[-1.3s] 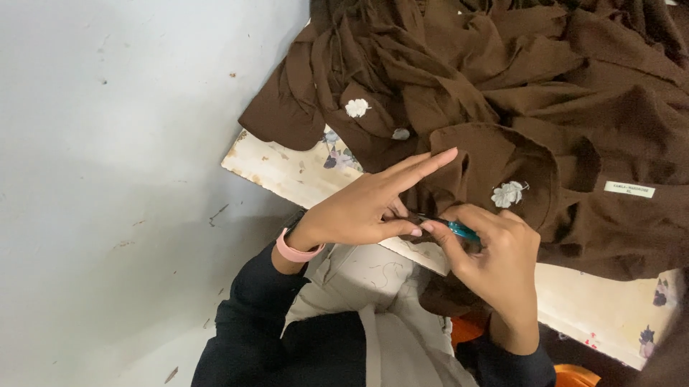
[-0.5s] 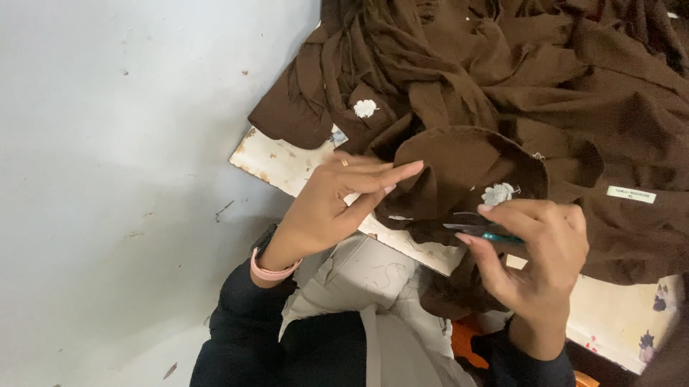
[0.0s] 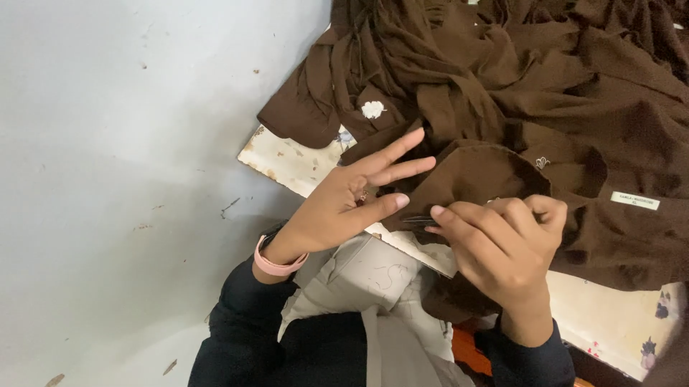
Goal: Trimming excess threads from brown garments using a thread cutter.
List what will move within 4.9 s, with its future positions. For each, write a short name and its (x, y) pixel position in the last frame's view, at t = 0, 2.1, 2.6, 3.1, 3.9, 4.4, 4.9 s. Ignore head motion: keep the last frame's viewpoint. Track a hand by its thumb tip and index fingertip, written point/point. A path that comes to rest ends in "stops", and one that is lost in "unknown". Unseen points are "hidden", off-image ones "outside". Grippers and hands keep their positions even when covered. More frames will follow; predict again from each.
teal thread cutter: (428, 221) hidden hidden (632, 70) (579, 257) (538, 229) (496, 225)
brown garment with white embroidered flowers: (536, 178) (539, 196) (521, 220) (497, 156) (536, 163) (520, 161) (525, 164)
left hand: (406, 199)/(418, 131) (373, 207)/(387, 203) (344, 214)/(372, 216) (335, 111)/(327, 80) (354, 95)/(361, 98) (386, 153)/(392, 152) (348, 132)/(356, 136)

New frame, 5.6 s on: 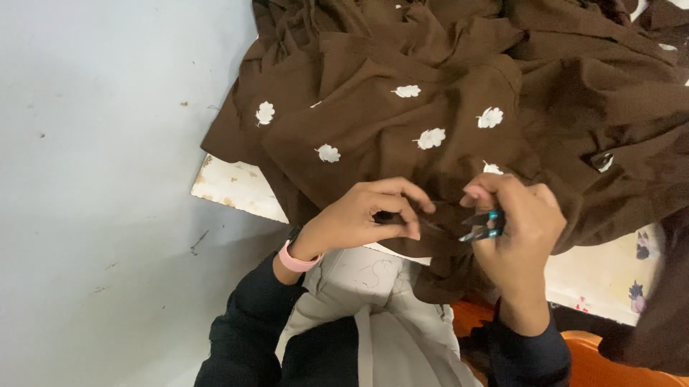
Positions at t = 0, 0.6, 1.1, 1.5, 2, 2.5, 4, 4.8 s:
teal thread cutter: (484, 226) (443, 220) (429, 232) (504, 241) (479, 286) (455, 229) (423, 278) (397, 296)
brown garment with white embroidered flowers: (468, 156) (462, 152) (461, 153) (461, 154) (461, 152) (462, 152) (464, 149) (445, 157)
left hand: (422, 237)/(421, 235) (414, 221)/(431, 192) (412, 222)/(421, 169) (407, 223)/(406, 163) (406, 213)/(407, 155) (406, 216)/(409, 156) (385, 200)/(374, 136) (280, 235)/(277, 233)
right hand: (467, 181)/(469, 191) (417, 213)/(433, 215) (399, 230)/(415, 213) (479, 212)/(474, 217) (442, 278)/(441, 282) (439, 229)/(450, 219) (403, 261)/(404, 249) (394, 271)/(390, 274)

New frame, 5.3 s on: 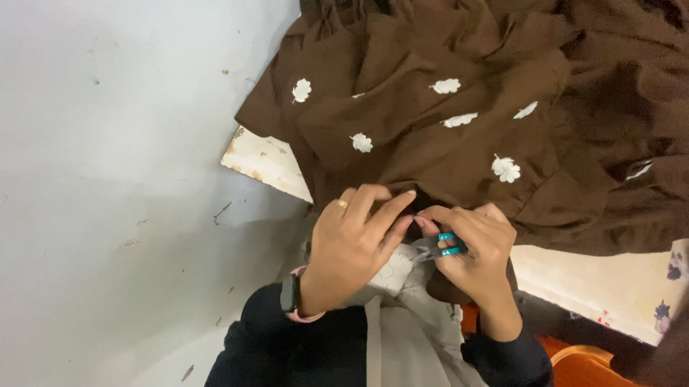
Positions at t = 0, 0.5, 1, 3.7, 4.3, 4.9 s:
teal thread cutter: (444, 246) (431, 217) (633, 167) (687, 96) (513, 114) (459, 111)
brown garment with white embroidered flowers: (490, 148) (490, 146) (500, 158) (518, 139) (541, 134) (547, 126)
left hand: (410, 213)/(407, 196) (379, 190)/(385, 186) (385, 213)/(384, 203) (259, 100)/(291, 86) (449, 115)/(445, 118) (432, 96)/(429, 97)
right hand: (424, 218)/(422, 218) (411, 216)/(435, 210) (632, 180)/(619, 144) (668, 114)/(679, 97) (491, 127)/(508, 106) (456, 120)/(474, 116)

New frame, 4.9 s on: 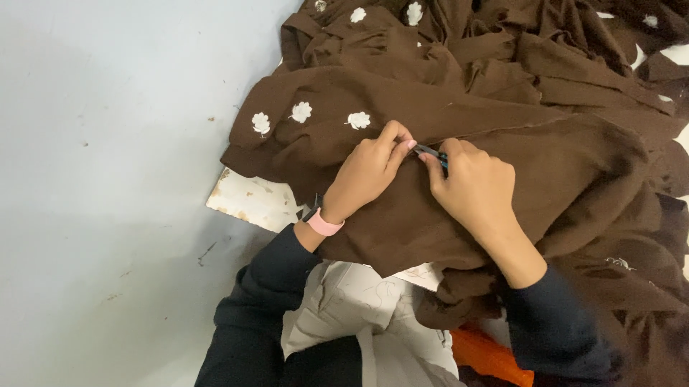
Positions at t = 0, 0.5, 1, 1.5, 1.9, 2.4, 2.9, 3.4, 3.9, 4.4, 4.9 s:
teal thread cutter: (433, 155) (433, 163) (380, 252) (389, 260) (396, 259) (384, 223) (393, 212) (384, 215) (386, 207) (395, 199) (390, 201)
brown garment with white embroidered flowers: (511, 172) (502, 176) (456, 172) (456, 170) (452, 172) (451, 172) (457, 171) (456, 170) (452, 169) (453, 171) (447, 174)
left hand: (408, 144)/(405, 145) (349, 143)/(349, 148) (333, 198)/(333, 190) (359, 215)/(350, 212) (347, 207)/(344, 213) (346, 219)/(345, 218) (350, 223)/(346, 215) (352, 223)/(346, 210) (347, 218)/(342, 216) (287, 209)/(286, 203) (358, 211)/(351, 194)
right hand: (430, 163)/(447, 159) (419, 168)/(439, 158) (377, 267)/(374, 241) (384, 269)/(380, 250) (375, 270)/(377, 251) (361, 214)/(358, 214) (379, 216)/(390, 204) (371, 218)/(384, 210) (364, 219)/(376, 200) (385, 199)/(380, 201) (379, 202)/(373, 198)

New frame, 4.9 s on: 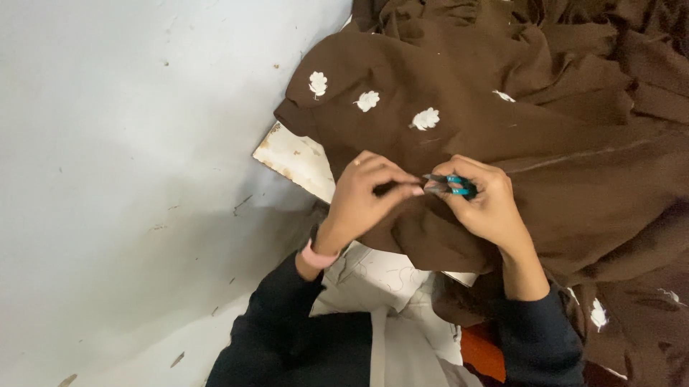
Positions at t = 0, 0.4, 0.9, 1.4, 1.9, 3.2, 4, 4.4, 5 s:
teal thread cutter: (452, 186) (460, 167) (493, 158) outside (503, 239) (476, 253) (483, 242) (487, 222) (463, 228)
brown garment with white embroidered flowers: (527, 168) (529, 155) (517, 142) (560, 180) (572, 180) (588, 182) (579, 183) (561, 181) (556, 178)
left hand: (417, 190)/(413, 171) (279, 143)/(290, 140) (316, 189)/(295, 187) (390, 218)/(379, 197) (415, 195)/(424, 174) (449, 236)/(457, 205) (413, 168)/(404, 124) (399, 176)/(378, 166) (385, 191)/(377, 180)
right hand: (439, 185)/(434, 180) (447, 169)/(452, 160) (501, 168)/(497, 147) (662, 175)/(637, 226) (465, 234)/(476, 225) (465, 248)/(475, 242) (469, 236)/(481, 226) (481, 221)/(491, 209) (445, 225)/(464, 210)

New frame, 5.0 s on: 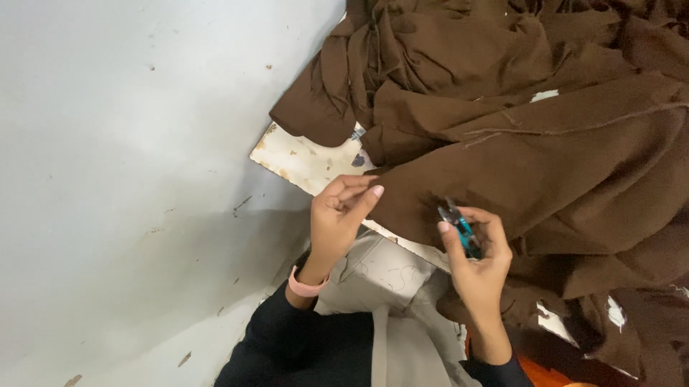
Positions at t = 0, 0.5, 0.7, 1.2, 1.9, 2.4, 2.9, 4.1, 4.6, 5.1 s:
teal thread cutter: (461, 227) (433, 231) (438, 233) (458, 199) (491, 144) (474, 240) (476, 211) (487, 217) hidden hidden
brown garment with white embroidered flowers: (554, 174) (559, 175) (560, 176) (563, 180) (570, 173) (564, 169) (566, 154) (567, 159) (566, 173) (565, 184)
left hand: (379, 191)/(372, 180) (389, 214)/(390, 217) (390, 214)/(391, 222) (422, 233)/(413, 206) (409, 214)/(419, 218) (429, 218)/(437, 226) (438, 209)/(404, 234) (430, 195)/(434, 208) unknown
right hand: (443, 224)/(461, 209) (417, 230)/(427, 220) (422, 230)/(428, 226) (431, 193)/(430, 188) (473, 138)/(480, 130) (464, 221)/(448, 222) (488, 205)/(482, 197) (484, 231)/(491, 203) unknown

